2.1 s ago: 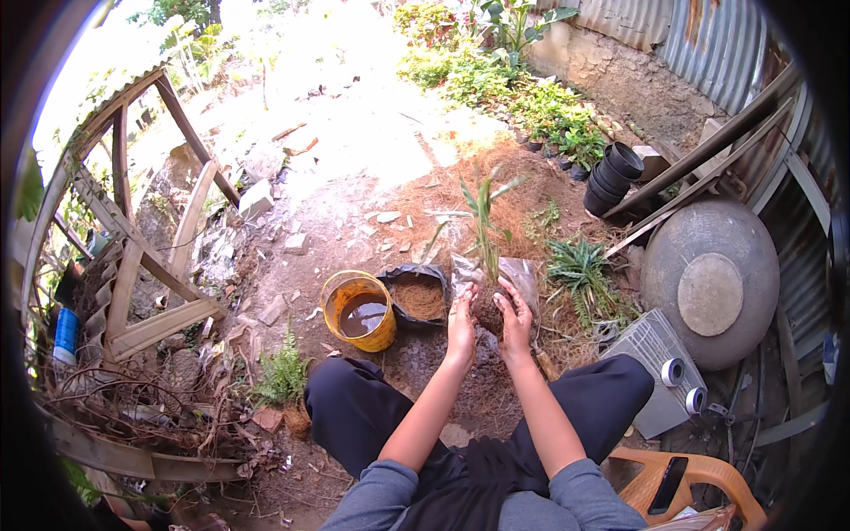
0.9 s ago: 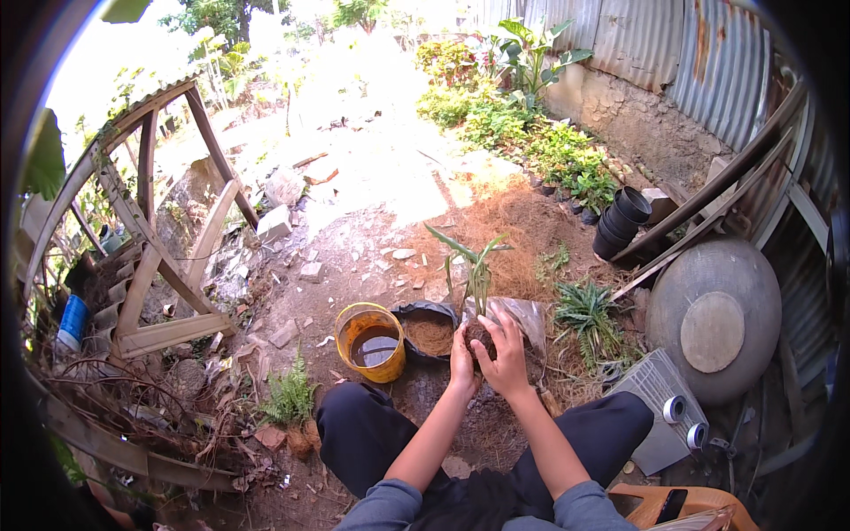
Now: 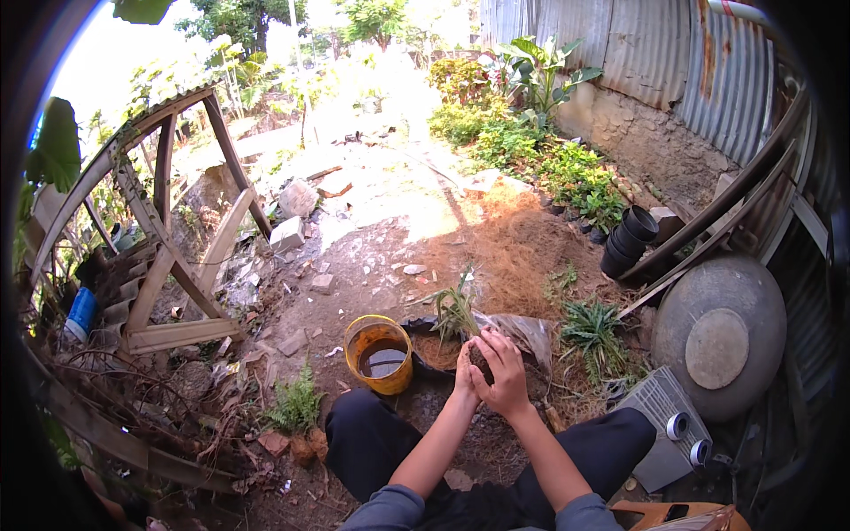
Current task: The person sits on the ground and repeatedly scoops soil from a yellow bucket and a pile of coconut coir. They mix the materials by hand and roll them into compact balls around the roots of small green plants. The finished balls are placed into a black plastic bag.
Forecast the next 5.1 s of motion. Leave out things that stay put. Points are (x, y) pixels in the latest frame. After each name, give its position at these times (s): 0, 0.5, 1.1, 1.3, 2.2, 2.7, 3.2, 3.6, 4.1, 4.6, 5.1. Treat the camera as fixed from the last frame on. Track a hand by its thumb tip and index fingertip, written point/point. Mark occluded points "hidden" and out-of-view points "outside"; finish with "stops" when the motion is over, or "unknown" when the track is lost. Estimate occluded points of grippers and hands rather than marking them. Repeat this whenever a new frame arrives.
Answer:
small green plant with soil root ball: (481, 354) (494, 358) (498, 359) (509, 361) (499, 344) (490, 341) (485, 336) (513, 336) (486, 341) (502, 329) (499, 334)
left hand: (470, 341)/(486, 327) (477, 341)/(495, 333) (483, 342)/(500, 335) (490, 342)/(507, 340) (480, 334)/(497, 331) (470, 336)/(498, 326) (466, 340)/(491, 329) (471, 337)/(491, 330) (468, 346)/(489, 336) (446, 347)/(454, 342) (416, 368)/(423, 365)
right hand: (476, 366)/(482, 344) (501, 351)/(502, 340) (497, 360)/(497, 344) (517, 356)/(517, 343) (506, 348)/(508, 333) (515, 349)/(511, 333) (493, 353)/(489, 335) (513, 351)/(525, 334) (478, 364)/(488, 338) (513, 349)/(507, 345) (500, 359)/(511, 352)

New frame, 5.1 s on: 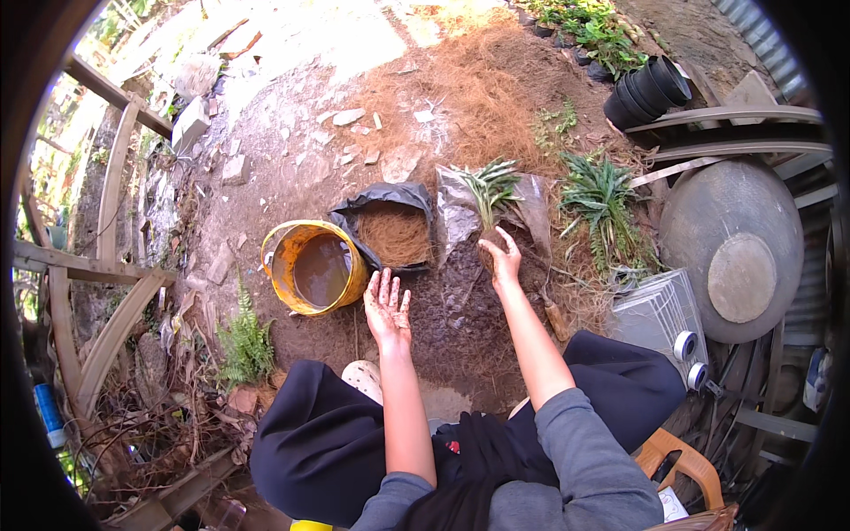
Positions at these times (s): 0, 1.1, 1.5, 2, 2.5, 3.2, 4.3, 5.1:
small green plant with soil root ball: (491, 244) (478, 265) stops
clump of brown coconut coir: hidden (394, 232) (404, 214) (413, 193) (408, 223) (394, 197) (501, 133) (511, 231)
right hand: (482, 241)/(496, 226) (407, 248)/(402, 228) (414, 200)/(412, 195) (430, 177)/(427, 170) (411, 219)/(431, 190) (413, 171)/(410, 167) (545, 125)/(543, 112) (539, 232)/(548, 191)

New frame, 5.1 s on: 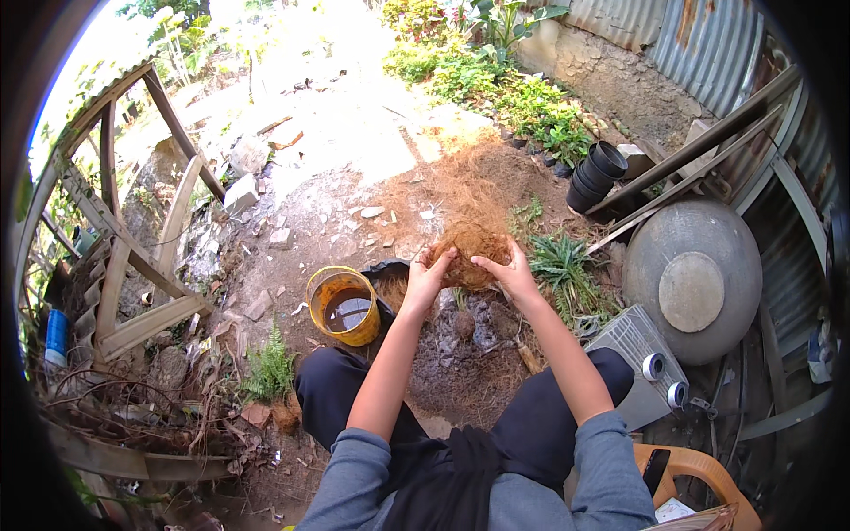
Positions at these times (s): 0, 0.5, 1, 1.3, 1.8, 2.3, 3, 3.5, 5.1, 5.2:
clump of brown coconut coir: (469, 255) (483, 277) (474, 280) (479, 282) (473, 277) (472, 282) (462, 287) (459, 296) (462, 299) (463, 302)
left hand: (451, 250)/(450, 242) (418, 267)/(422, 263) (473, 296)/(459, 266) (455, 292)/(453, 264) (445, 282)/(446, 260) (430, 271)/(470, 265) (431, 274)/(475, 266) (427, 276)/(470, 267) stops
right hand: (484, 254)/(492, 236) (516, 266)/(519, 257) (493, 279)/(498, 267) (511, 294)/(525, 256) (503, 288)/(496, 277) (487, 285)/(490, 257) (476, 297)/(454, 270) (475, 296)/(482, 253) (488, 317)/(489, 298) (479, 316)/(482, 289)

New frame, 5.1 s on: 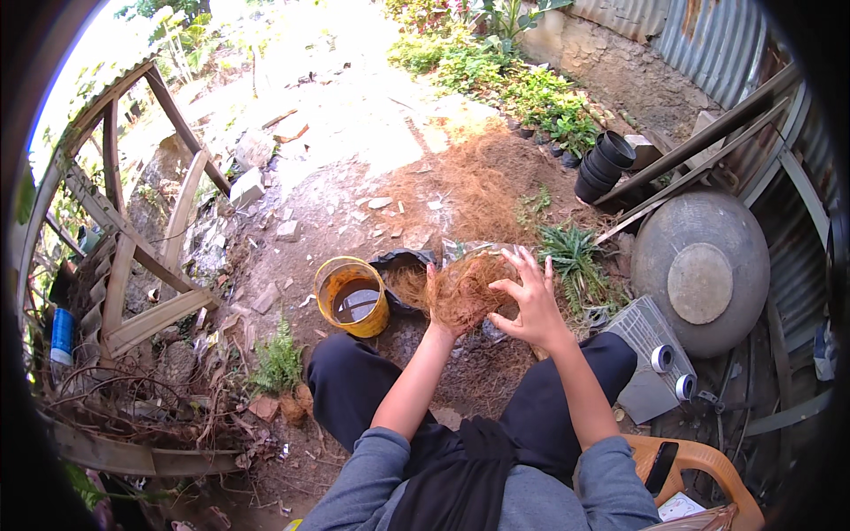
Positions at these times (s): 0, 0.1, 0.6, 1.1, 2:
left hand: (427, 266)/(480, 254) (433, 268)/(479, 255) (458, 269)/(488, 261) (456, 269)/(488, 260) (452, 273)/(481, 268)
right hand: (499, 306)/(499, 286) (490, 304)/(492, 277) (477, 325)/(476, 294) (488, 295)/(495, 260) (488, 282)/(495, 259)

